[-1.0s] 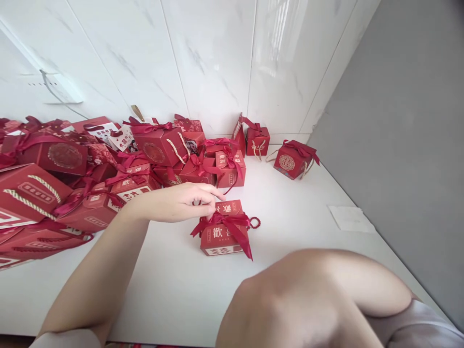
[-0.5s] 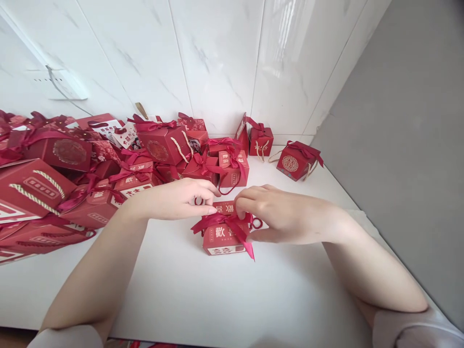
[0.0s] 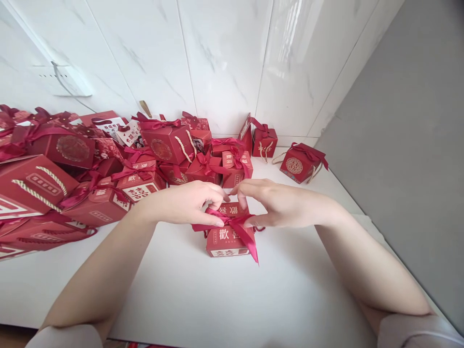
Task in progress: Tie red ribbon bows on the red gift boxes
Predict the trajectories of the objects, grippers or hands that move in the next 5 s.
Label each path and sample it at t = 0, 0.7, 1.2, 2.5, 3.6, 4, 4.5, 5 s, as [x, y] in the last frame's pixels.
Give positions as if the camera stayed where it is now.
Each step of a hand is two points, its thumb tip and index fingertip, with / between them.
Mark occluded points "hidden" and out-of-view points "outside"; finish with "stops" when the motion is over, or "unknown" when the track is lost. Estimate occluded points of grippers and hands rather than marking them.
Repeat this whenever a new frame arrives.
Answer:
red gift box with ribbon bow and red cord handles: [228, 230] [229, 231] [232, 226] [238, 209] [236, 213] [238, 213] [238, 217] [247, 220]
left hand: [226, 223]/[205, 215] [222, 230]/[190, 228] [225, 229]/[201, 232] [233, 204]/[214, 217] [216, 229]/[199, 232] [221, 222]/[209, 224] [217, 229]/[204, 230] [242, 218]/[231, 221]

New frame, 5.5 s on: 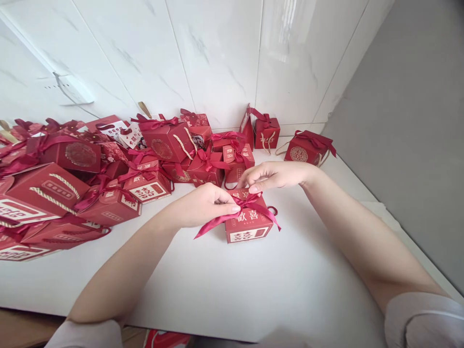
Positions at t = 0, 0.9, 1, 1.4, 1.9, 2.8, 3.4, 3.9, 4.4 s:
red gift box with ribbon bow and red cord handles: [247, 217] [249, 214] [249, 214] [250, 213] [246, 215] [247, 217] [245, 224] [245, 228] [243, 228]
left hand: [241, 209]/[228, 221] [239, 220]/[220, 226] [239, 220]/[220, 226] [233, 227]/[219, 231] unknown
right hand: [252, 194]/[259, 199] [250, 197]/[263, 197] [250, 196]/[260, 198] [243, 178]/[254, 194] [245, 183]/[248, 187] [271, 217]/[285, 225] [272, 235]/[284, 242] [282, 239]/[295, 232] [259, 230]/[264, 227]

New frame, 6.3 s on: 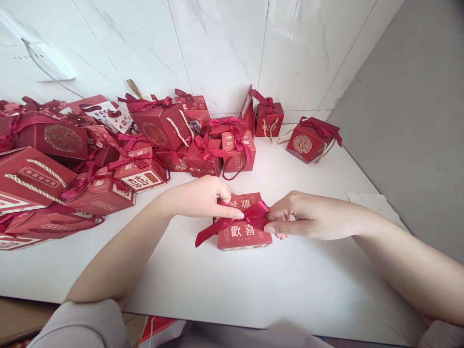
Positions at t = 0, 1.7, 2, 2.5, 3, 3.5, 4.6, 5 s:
red gift box with ribbon bow and red cord handles: [243, 222] [244, 224] [245, 225] [246, 225] [244, 212] [246, 211] [248, 216] [248, 215]
left hand: [246, 217]/[214, 212] [254, 226]/[220, 217] [263, 233]/[225, 221] [258, 237]/[219, 218] [238, 186]/[227, 184] [228, 224]/[202, 211] [256, 205]/[252, 202] [252, 203]/[250, 205]
right hand: [269, 230]/[288, 239] [266, 207]/[267, 217] [266, 230]/[272, 240] [258, 208]/[270, 223] [261, 192]/[258, 207] [263, 193]/[262, 206] [264, 197]/[275, 207] [265, 194]/[279, 208]

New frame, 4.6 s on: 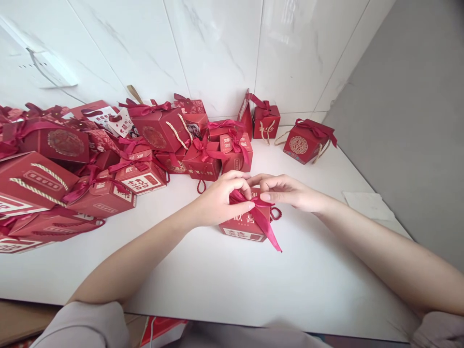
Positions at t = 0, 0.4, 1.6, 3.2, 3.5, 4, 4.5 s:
red gift box with ribbon bow and red cord handles: [246, 216] [246, 215] [248, 215] [241, 215] [243, 216] [243, 216] [263, 219]
left hand: [253, 205]/[249, 202] [250, 203]/[248, 205] [238, 202]/[228, 206] unknown
right hand: [260, 196]/[272, 207] [261, 194]/[275, 208] [268, 197]/[272, 213] [265, 223]/[277, 240] [272, 240]/[289, 253] [276, 188]/[273, 191] [269, 186]/[269, 189]

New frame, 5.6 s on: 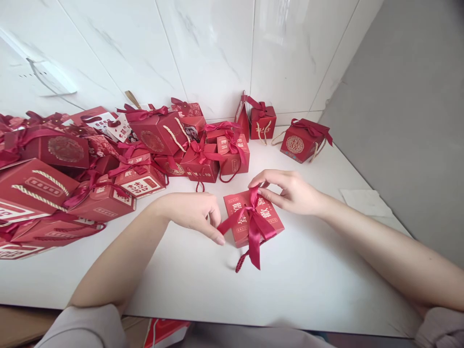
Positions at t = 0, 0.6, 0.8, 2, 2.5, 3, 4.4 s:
red gift box with ribbon bow and red cord handles: [253, 217] [255, 220] [254, 220] [237, 213] [242, 185] [234, 177] [234, 182]
left hand: [228, 240]/[208, 240] [258, 213]/[246, 210] [258, 215]/[247, 212] [216, 236]/[242, 207] [235, 198]/[227, 163] [233, 193]/[220, 163] [226, 191]/[229, 180]
right hand: [260, 191]/[252, 191] [254, 198]/[250, 193] [256, 192]/[252, 190] [263, 223]/[240, 190] [271, 164]/[255, 171] [254, 193]/[263, 208] [251, 197]/[252, 166]

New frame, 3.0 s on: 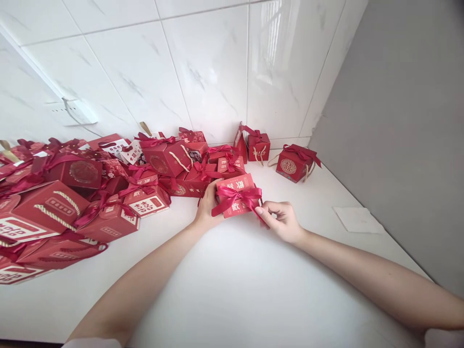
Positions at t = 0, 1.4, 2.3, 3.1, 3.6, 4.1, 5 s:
left hand: [236, 211]/[224, 183] [230, 209]/[232, 199] [223, 196]/[230, 183] [223, 194]/[233, 189] [219, 194]/[236, 188] [221, 191]/[237, 192] [218, 194]/[231, 196]
right hand: [256, 210]/[264, 225] [253, 215]/[252, 186] [256, 211]/[247, 188] [259, 203]/[249, 184] [262, 199]/[251, 180] [257, 206]/[247, 189] [260, 213]/[246, 190]

